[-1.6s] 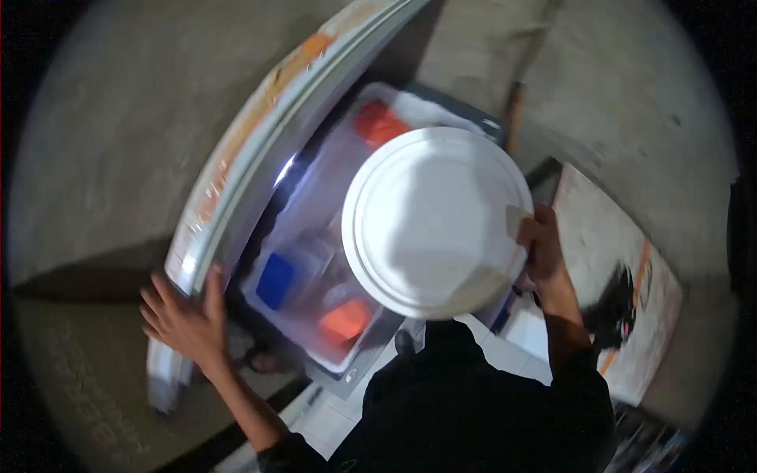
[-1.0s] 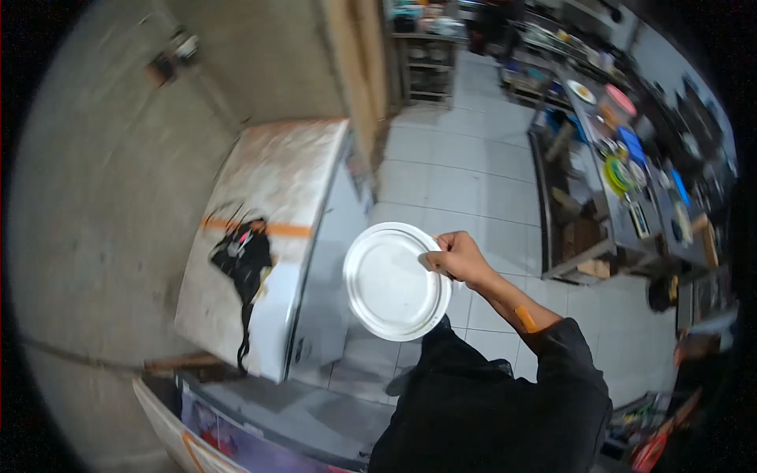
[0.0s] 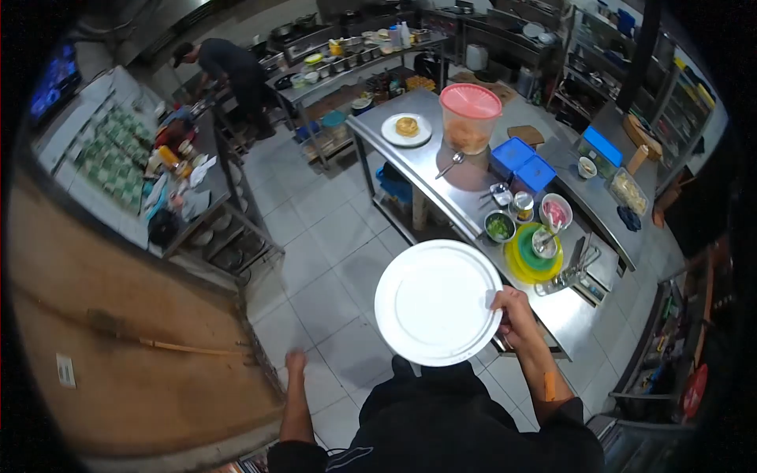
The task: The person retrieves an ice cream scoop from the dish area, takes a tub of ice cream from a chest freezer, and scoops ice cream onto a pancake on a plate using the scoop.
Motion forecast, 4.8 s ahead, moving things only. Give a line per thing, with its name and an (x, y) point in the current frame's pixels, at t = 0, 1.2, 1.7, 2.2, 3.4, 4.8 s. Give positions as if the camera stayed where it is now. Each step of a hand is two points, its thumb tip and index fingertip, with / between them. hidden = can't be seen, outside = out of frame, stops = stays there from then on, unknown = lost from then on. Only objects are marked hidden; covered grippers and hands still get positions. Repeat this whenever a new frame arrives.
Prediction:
white ice cream tub: (438, 307) (421, 76) (429, 77) stops
round white tub lid: (439, 303) (434, 86) (434, 85) (440, 90) (444, 96) (476, 100)
left hand: (302, 349)/(304, 351) (412, 63)/(410, 62) (420, 67)/(420, 64) (423, 71)/(421, 67) (424, 72)/(423, 67) (442, 64)/(444, 67)
right hand: (493, 304)/(492, 302) (444, 73)/(450, 79) (446, 72)/(452, 80) (448, 71)/(458, 78) (452, 80)/(461, 86) (483, 82)/(485, 90)

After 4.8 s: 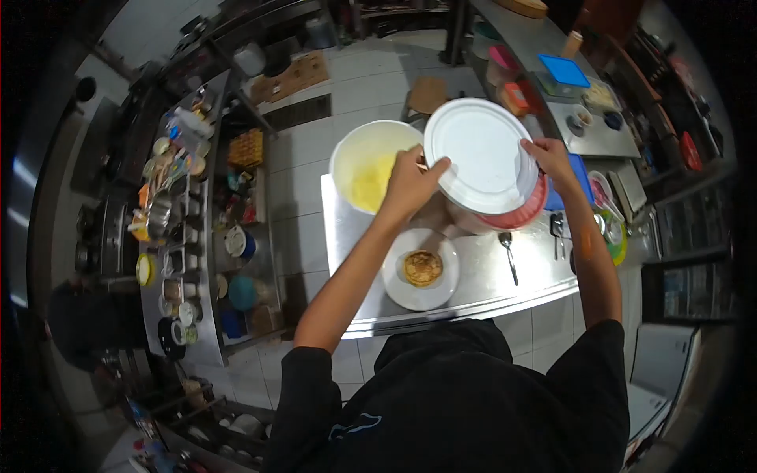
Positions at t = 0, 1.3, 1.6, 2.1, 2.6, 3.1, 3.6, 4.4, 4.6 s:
white ice cream tub: (375, 169) (375, 169) (375, 169) (375, 169) (375, 169) (375, 169) (375, 169) (347, 201) (351, 200)
round white tub lid: (480, 156) (491, 187) (492, 184) (498, 184) (504, 182) (501, 175) stops
metal ice cream scoop: hidden (640, 227) (641, 227) (655, 242) (646, 247) (653, 244) (663, 221) (385, 178) (357, 208)
left hand: (442, 164)/(431, 157) (534, 211)/(515, 179) (536, 209)/(516, 179) (538, 202)/(524, 172) (542, 204)/(530, 175) (517, 215)/(501, 191) (366, 202)/(343, 201) (297, 204)/(292, 207) (310, 182)/(307, 181)
right hand: (516, 140)/(516, 147) (647, 219)/(649, 220) (641, 230)/(646, 230) (660, 247)/(651, 251) (643, 258)/(640, 251) (648, 250)/(644, 243) (658, 219)/(653, 216) (399, 193)/(391, 190) (362, 211)/(362, 214)

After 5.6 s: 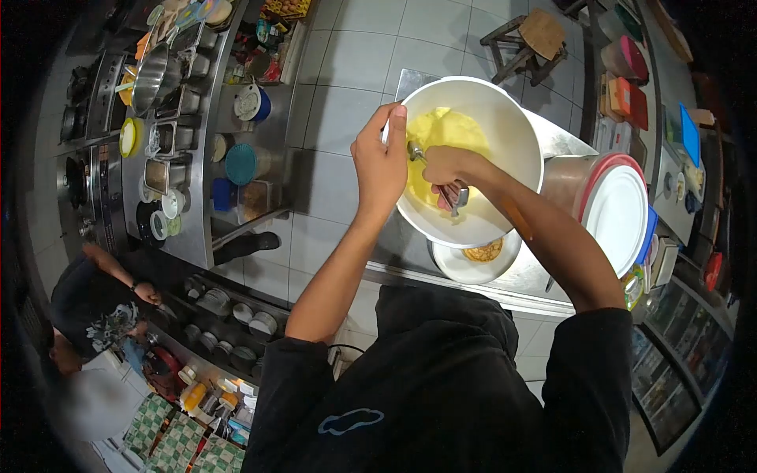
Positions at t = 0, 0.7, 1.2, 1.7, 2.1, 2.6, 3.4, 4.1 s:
metal ice cream scoop: (438, 176) (453, 191) (446, 158) (454, 168) (444, 169) (453, 162) (464, 151) (447, 160)
left hand: (400, 109)/(404, 112) (393, 139)/(397, 132) (423, 90)/(423, 86) (420, 87)/(417, 86) (408, 95)/(407, 98) (408, 99)/(410, 103) (393, 113)/(378, 100) (395, 112)/(393, 112)
right hand: (436, 179)/(436, 189) (434, 187)/(442, 202) (432, 153)/(431, 158) (448, 162)/(447, 170) (438, 168)/(439, 181) (438, 156)/(441, 165) (450, 136)/(452, 147) (433, 142)/(433, 152)

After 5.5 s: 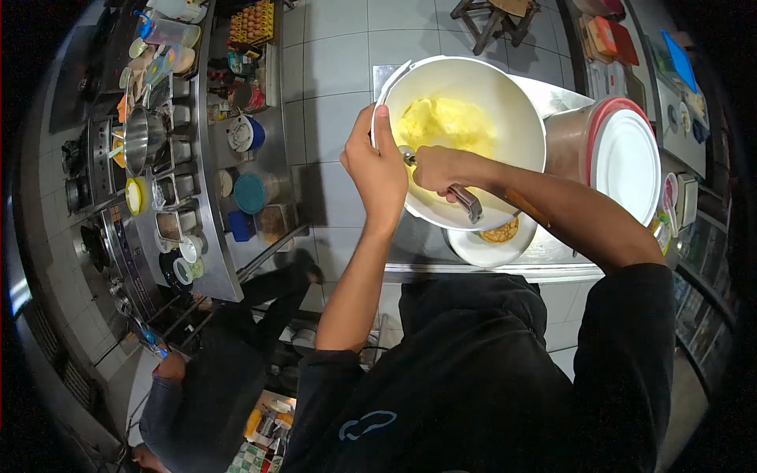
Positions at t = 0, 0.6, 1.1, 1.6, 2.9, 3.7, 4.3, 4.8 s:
metal ice cream scoop: (441, 183) (451, 157) (448, 155) (445, 174) (451, 158) (448, 184) (452, 166) (444, 169)
left hand: (384, 109)/(387, 110) (377, 110)/(382, 106) (388, 153)/(382, 137) (388, 156)/(382, 139) (376, 147)/(388, 128) (387, 140)/(389, 129) (376, 165)/(379, 154) (386, 110)/(392, 116)
right hand: (429, 180)/(437, 189) (418, 136)/(434, 154) (425, 149)/(428, 145) (425, 166)/(432, 168) (433, 151)/(435, 158) (428, 175)/(436, 180) (425, 149)/(433, 154) (415, 149)/(422, 158)

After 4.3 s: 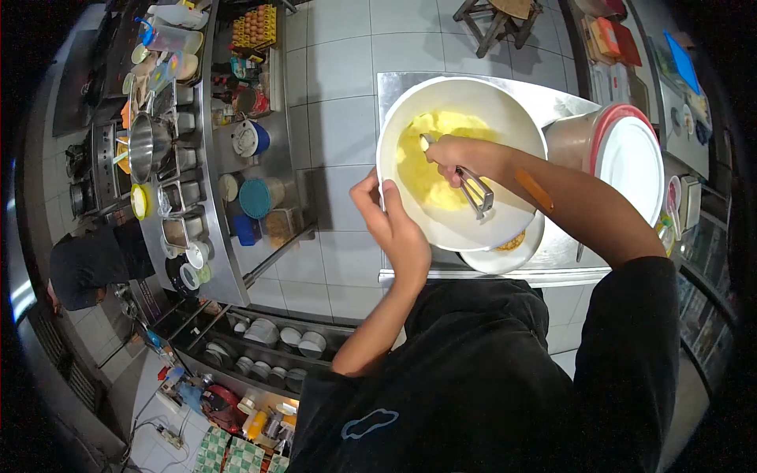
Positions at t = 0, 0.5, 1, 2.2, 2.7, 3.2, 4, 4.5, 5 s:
metal ice cream scoop: (457, 175) (448, 178) (445, 190) (449, 178) (450, 189) (450, 203) (457, 168) (455, 176) (455, 190)
left hand: (382, 179)/(385, 167) (392, 123)/(398, 128) (392, 124)/(398, 130) (400, 186)/(390, 169) (402, 188)/(399, 172) (398, 185)/(396, 169) (416, 200)/(392, 181) (426, 211)/(406, 178) (423, 208)/(400, 175)
right hand: (430, 158)/(438, 163) (420, 158)/(427, 167) (415, 176)/(432, 185) (425, 163)/(429, 170) (417, 170)/(429, 180) (422, 192)/(433, 201) (431, 163)/(440, 167) (425, 167)/(440, 170) (426, 180)/(438, 187)

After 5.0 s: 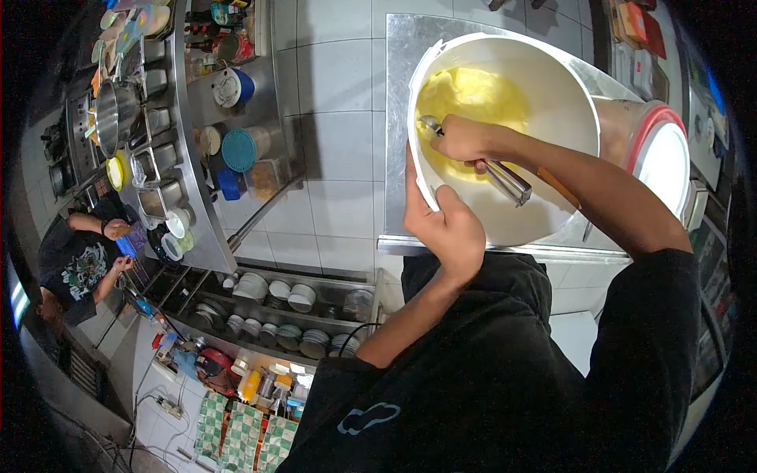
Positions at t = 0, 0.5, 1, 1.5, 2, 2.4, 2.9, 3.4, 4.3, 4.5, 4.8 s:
metal ice cream scoop: (474, 160) (477, 174) (498, 166) (474, 143) (480, 150) (482, 157) (500, 181) (483, 137) (490, 150) (491, 156) (494, 159)
left hand: (443, 187)/(416, 143) (443, 189)/(425, 146) (435, 185)/(414, 137) (447, 194)/(413, 150) (445, 190)/(417, 144) (440, 185)/(416, 140) (438, 186)/(414, 137) (461, 202)/(396, 159) (470, 206)/(426, 161) stops
right hand: (442, 144)/(454, 154) (444, 162)/(460, 173) (455, 155)/(471, 158) (437, 124)/(449, 131) (443, 135)/(455, 142) (447, 152)/(460, 147) (466, 179)/(473, 174) (457, 122)/(462, 132) (443, 133)/(463, 142) (448, 143)/(465, 149) (449, 146)/(464, 153)

